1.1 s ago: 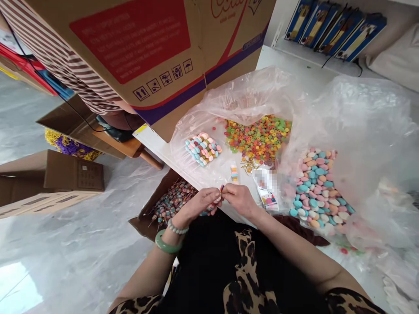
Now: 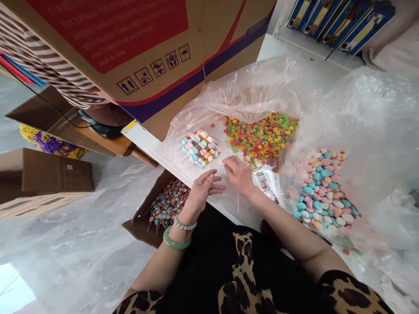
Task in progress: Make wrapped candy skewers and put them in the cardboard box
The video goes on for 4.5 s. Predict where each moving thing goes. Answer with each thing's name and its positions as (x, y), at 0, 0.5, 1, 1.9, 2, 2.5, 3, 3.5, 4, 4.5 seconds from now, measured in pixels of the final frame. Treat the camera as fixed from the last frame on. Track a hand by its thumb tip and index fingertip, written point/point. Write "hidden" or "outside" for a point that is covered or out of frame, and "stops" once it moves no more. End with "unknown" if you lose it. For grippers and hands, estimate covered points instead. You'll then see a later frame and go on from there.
pastel marshmallow skewer with orange stripes: (238, 177) (237, 176) (233, 187) (232, 189) (232, 189) (244, 191) (273, 183) (278, 182) (278, 186) (275, 187)
small pink marshmallow: (224, 162) (218, 179) (222, 177) hidden hidden hidden hidden hidden hidden hidden
clear printed candy wrapper: (266, 183) (266, 183) (266, 183) (266, 183) (266, 183) (266, 183) (266, 183) (266, 183) (269, 192) (274, 195)
left hand: (217, 176)/(219, 174) (218, 179)/(216, 175) (220, 178)/(218, 173) (223, 180)/(226, 176) (222, 180)/(225, 176) (235, 177)/(235, 171) (254, 200)/(256, 195) (270, 240)/(268, 230) (279, 236)/(287, 234) (277, 197)/(271, 194)
right hand: (226, 163)/(221, 164) (241, 190)/(241, 191) (246, 199)/(242, 204) (239, 200)/(239, 204) (240, 199)/(239, 202) (247, 199)/(246, 202) (269, 194)/(272, 193) (275, 191)/(273, 195) (277, 194)/(275, 198) (274, 198)/(274, 201)

